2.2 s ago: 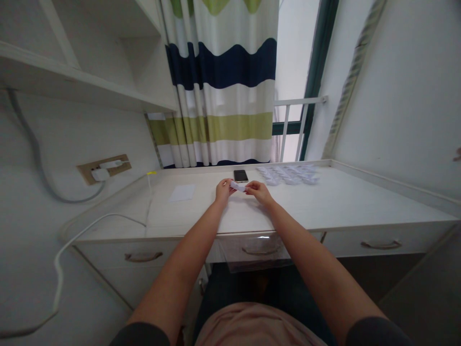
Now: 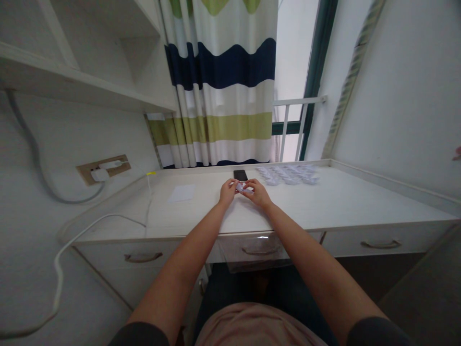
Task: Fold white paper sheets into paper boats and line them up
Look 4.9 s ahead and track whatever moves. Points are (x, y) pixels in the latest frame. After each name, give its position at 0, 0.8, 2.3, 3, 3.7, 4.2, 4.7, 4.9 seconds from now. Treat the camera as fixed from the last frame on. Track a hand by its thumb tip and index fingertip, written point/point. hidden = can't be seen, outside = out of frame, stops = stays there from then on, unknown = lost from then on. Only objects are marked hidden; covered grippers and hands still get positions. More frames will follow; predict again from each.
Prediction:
left hand: (239, 180)/(239, 183) (238, 179)/(238, 181) (242, 191)/(241, 191) (243, 191)/(242, 189) (242, 192)/(243, 190) (244, 190)/(241, 185) (246, 193)/(243, 187) (245, 193)/(242, 187)

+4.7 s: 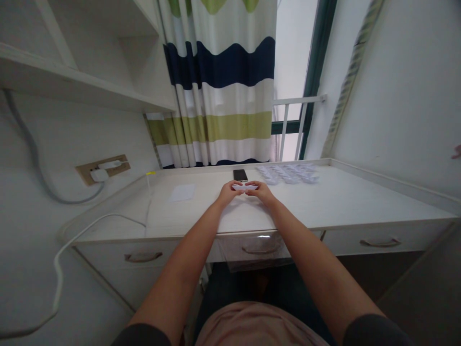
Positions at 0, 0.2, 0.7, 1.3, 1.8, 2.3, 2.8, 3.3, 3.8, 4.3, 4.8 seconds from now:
left hand: (246, 192)/(242, 186) (245, 193)/(241, 186) (244, 190)/(241, 186) (241, 184)/(240, 182) (235, 178)/(238, 182) (238, 180)/(238, 180) (241, 185)/(240, 180) (245, 188)/(244, 181) (243, 186)/(246, 182) (246, 191)/(248, 183) (245, 191)/(247, 185)
right hand: (244, 192)/(245, 186) (244, 193)/(245, 189) (244, 190)/(244, 188) (246, 185)/(248, 186) (251, 180)/(250, 180) (250, 182)/(248, 183) (246, 189)/(245, 186) (244, 192)/(245, 191) (245, 188)/(245, 189) stops

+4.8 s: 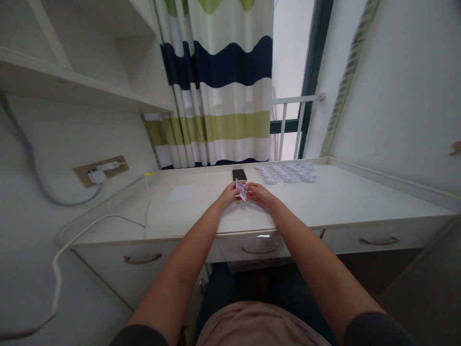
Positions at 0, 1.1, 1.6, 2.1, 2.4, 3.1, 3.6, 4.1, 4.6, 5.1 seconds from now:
white folded paper boat: (241, 190) (242, 188) (243, 190) (242, 192) (243, 192) (245, 188) (240, 185) (243, 185) (243, 185) (253, 178)
left hand: (244, 191)/(246, 184) (240, 189)/(244, 184) (244, 187)/(246, 185) (244, 188)/(245, 186) (245, 187)/(245, 186) (239, 182)/(239, 184) (233, 181)/(234, 184) (235, 182)/(235, 186) (235, 182)/(235, 184) (244, 173)/(244, 175)
right hand: (243, 188)/(242, 187) (245, 186)/(245, 186) (245, 189)/(246, 188) (244, 189)/(245, 188) (243, 189)/(246, 189) (247, 181)/(248, 185) (249, 181)/(251, 183) (251, 181)/(252, 183) (253, 181)/(253, 184) (263, 175)/(263, 176)

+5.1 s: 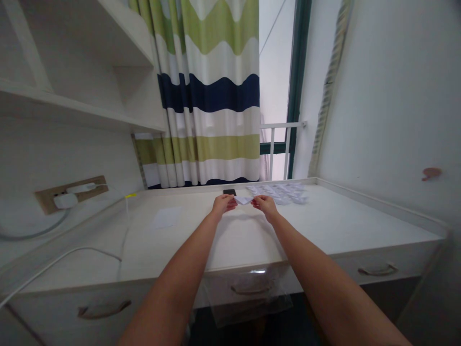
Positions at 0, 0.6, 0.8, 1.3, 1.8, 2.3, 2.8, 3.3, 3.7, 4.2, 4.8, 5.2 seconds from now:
white folded paper boat: (243, 201) (279, 188) (293, 183) (311, 178) (306, 182) (306, 186) stops
left hand: (234, 196)/(234, 198) (267, 186)/(266, 187) (281, 183)/(279, 185) (301, 179)/(299, 180) (298, 184)/(297, 184) (298, 188)/(297, 189) (298, 188)/(297, 189) (296, 185)/(296, 185) stops
right hand: (253, 198)/(253, 199) (286, 187)/(287, 188) (298, 184)/(300, 185) (316, 179)/(318, 179) (314, 181)/(314, 181) (313, 186)/(313, 185) (312, 187)/(313, 186) (313, 187)/(313, 187) (312, 187)/(312, 188) (309, 184)/(306, 184) (306, 184)/(303, 185) (305, 185)/(303, 186)

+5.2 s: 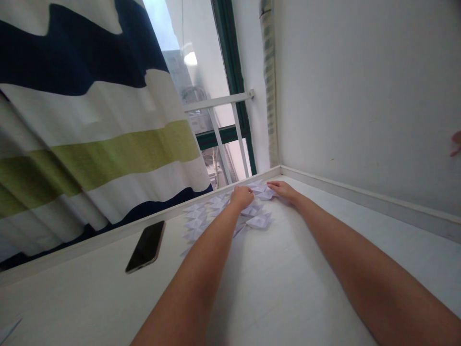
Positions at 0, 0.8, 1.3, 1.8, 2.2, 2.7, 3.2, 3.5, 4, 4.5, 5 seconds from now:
white paper sheet: (9, 332) (9, 332) (9, 332) (9, 332) (9, 332) (19, 343) (21, 339) (9, 332) (50, 322) (168, 255) (151, 263)
left hand: (249, 195)/(252, 193) (246, 188)/(250, 188) (196, 200)/(204, 199) outside outside outside outside outside outside (89, 341)/(101, 308) (76, 342)/(90, 330)
right hand: (266, 186)/(264, 188) (274, 179)/(273, 181) (235, 188)/(234, 189) (73, 284)/(73, 287) outside outside outside outside outside (140, 306)/(156, 275) outside/(128, 335)

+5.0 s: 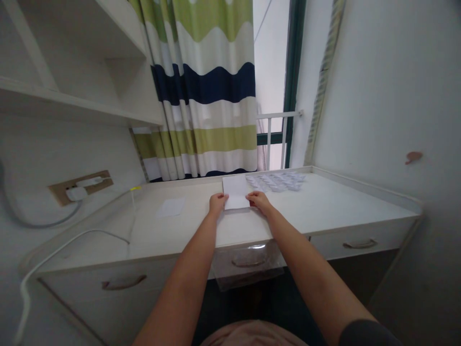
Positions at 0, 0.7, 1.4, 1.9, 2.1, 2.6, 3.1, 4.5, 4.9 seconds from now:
white paper sheet: (236, 191) (239, 202) (238, 193) (240, 198) (239, 197) (238, 196) (239, 196) (233, 193) (232, 192)
left hand: (229, 196)/(229, 197) (229, 197)/(232, 194) (234, 195)/(232, 192) (238, 198)/(236, 199) (238, 198)/(237, 200) (236, 198)/(235, 199) (236, 198)/(234, 201) (231, 195)/(230, 200) (229, 193)/(227, 199)

